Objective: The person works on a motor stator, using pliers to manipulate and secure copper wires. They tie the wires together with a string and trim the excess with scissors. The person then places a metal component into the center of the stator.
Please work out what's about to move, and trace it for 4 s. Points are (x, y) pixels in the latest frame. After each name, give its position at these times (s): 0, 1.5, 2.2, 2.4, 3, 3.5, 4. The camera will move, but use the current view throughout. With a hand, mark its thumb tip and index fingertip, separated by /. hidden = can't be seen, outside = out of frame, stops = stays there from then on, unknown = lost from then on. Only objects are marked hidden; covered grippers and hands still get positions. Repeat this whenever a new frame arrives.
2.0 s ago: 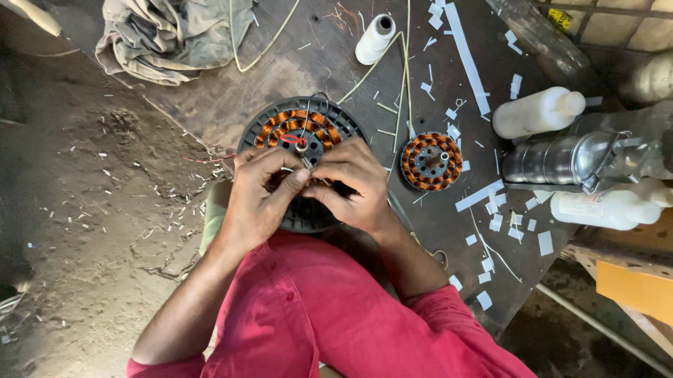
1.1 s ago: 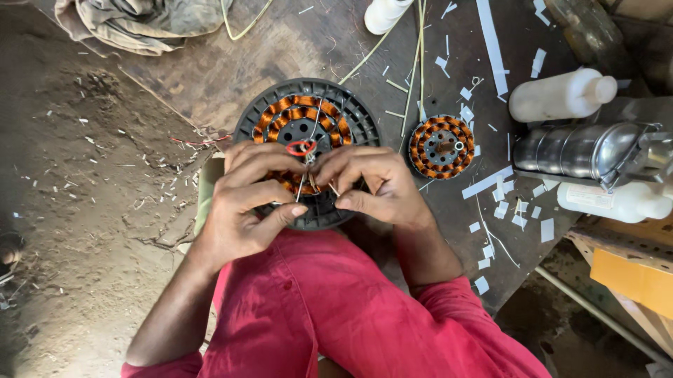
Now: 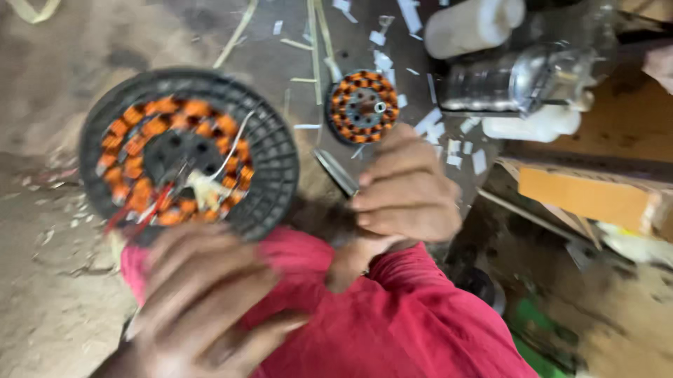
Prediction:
left hand: (306, 312)/(272, 274) (332, 361)/(328, 373) (317, 365)/(326, 371) (318, 363)/(322, 375) (308, 376)/(313, 356) (323, 372)/(310, 359) (331, 370)/(307, 362)
right hand: (339, 270)/(372, 217) (324, 340)/(365, 321) (320, 335)/(354, 313) (324, 330)/(358, 313) (341, 308)/(358, 306) (345, 315)/(357, 306) (337, 341)/(354, 308)

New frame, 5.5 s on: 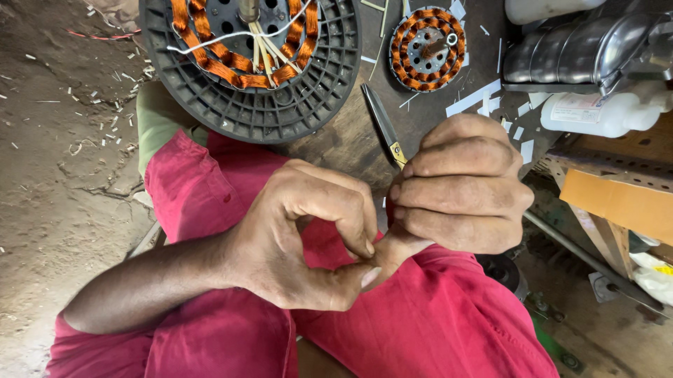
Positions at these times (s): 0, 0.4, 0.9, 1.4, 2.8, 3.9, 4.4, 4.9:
left hand: (366, 273)/(344, 258) (368, 277)/(345, 256) (365, 277)/(342, 255) (359, 277)/(347, 250) (385, 272)/(407, 257) (376, 262)/(403, 239) (379, 259)/(407, 243) (345, 221)/(366, 207)
right hand: (375, 251)/(398, 207) (372, 248)/(393, 205) (375, 236)/(392, 203) (376, 235)/(395, 202) (362, 219)/(345, 185) (383, 256)/(338, 188) (383, 252)/(338, 187) (357, 225)/(327, 155)

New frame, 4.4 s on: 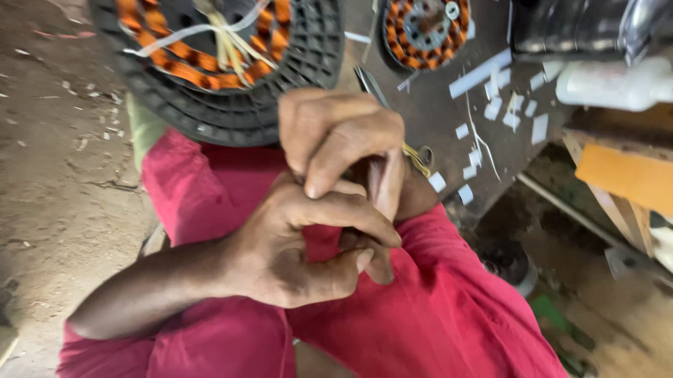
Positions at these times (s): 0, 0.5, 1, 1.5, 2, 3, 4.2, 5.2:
large copper-wound motor stator: (205, 29) (205, 29) (205, 29) (178, 22) (193, 21) (209, 27) (218, 37) (216, 34)
short white tying string: (210, 28) (210, 28) (231, 64) (185, 68) (202, 61) (218, 56) (210, 67) (207, 63)
left hand: (366, 260)/(393, 245) (329, 222)/(351, 205) (188, 108)/(158, 65) (234, 145)/(232, 89) (236, 102)/(227, 86) (247, 121)/(156, 47) (193, 112)/(158, 82) (194, 100)/(170, 86)
right hand: (368, 255)/(316, 188) (339, 228)/(306, 152) (313, 23)/(318, 1) (252, 133)/(257, 110) (259, 97)/(249, 72) (288, 51)/(295, 43) (274, 52)/(263, 30) (261, 50)/(253, 34)

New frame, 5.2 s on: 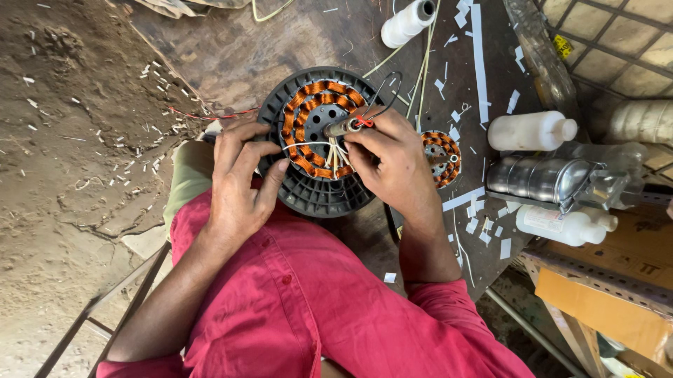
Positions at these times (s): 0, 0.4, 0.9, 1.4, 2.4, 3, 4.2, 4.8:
short white tying string: (319, 143) (319, 143) (323, 141) (321, 140) (325, 162) (336, 150) (328, 148) hidden
left hand: (285, 162)/(275, 150) (289, 166)/(278, 148) (289, 156)/(278, 123) (282, 156)/(277, 149) (313, 162)/(308, 154) (304, 165)/(296, 142) (305, 160)/(303, 138) (306, 160)/(305, 142)
right hand: (348, 143)/(350, 134) (350, 153)/(347, 133) (372, 156)/(377, 117) (351, 155)/(361, 132) (317, 167)/(325, 146) (350, 151)/(356, 149) (335, 153)/(339, 146) (321, 151)/(323, 140)

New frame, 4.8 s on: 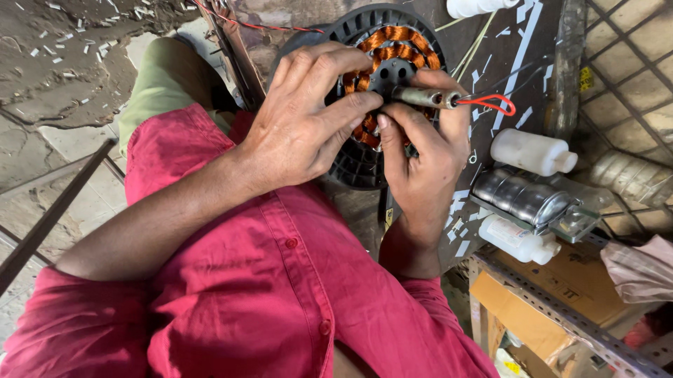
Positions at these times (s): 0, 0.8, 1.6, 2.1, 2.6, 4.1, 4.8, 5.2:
large copper-wound motor stator: (393, 86) (407, 108) (442, 119) (435, 134) (458, 173) (448, 133) (470, 136) (450, 109)
short white tying string: hidden hidden hidden hidden (434, 180) (385, 148) (403, 136) hidden
left hand: (361, 122)/(370, 101) (441, 109)/(450, 51) outside/(508, 42) (462, 19)/(507, 52) (544, 146)/(542, 106) (479, 152)/(451, 110) (517, 140)/(504, 85) (475, 130)/(439, 126)
right hand: (380, 117)/(388, 105) (457, 155)/(429, 131) (417, 178)/(455, 196) (423, 192)/(461, 184) (435, 212)/(480, 144) (397, 154)/(373, 157) (406, 142)/(384, 146) (411, 145)/(413, 134)

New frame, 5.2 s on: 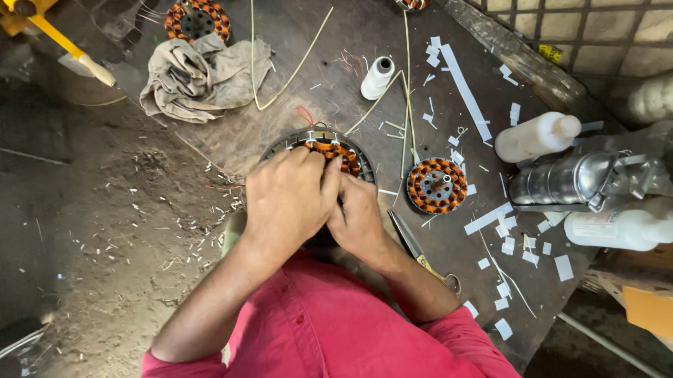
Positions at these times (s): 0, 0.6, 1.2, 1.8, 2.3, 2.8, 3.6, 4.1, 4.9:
large copper-wound motor stator: (324, 160) (317, 161) (315, 160) (314, 163) (320, 162) (320, 163) (316, 161) (314, 166) (311, 168)
left hand: (336, 163)/(317, 174) (324, 166)/(318, 168) (318, 181)/(322, 169) (312, 186)/(322, 169) (319, 173)/(320, 170) (300, 169)/(297, 169) (315, 179)/(316, 176) (319, 188)/(322, 178) (307, 193)/(313, 177)
right hand: (325, 194)/(324, 186) (319, 191)/(319, 184) (337, 172)/(333, 171) (342, 171)/(323, 154) (325, 184)/(337, 171) (342, 173)/(348, 169) (333, 194)/(335, 184) (332, 182)/(333, 181) (321, 176)/(316, 165)

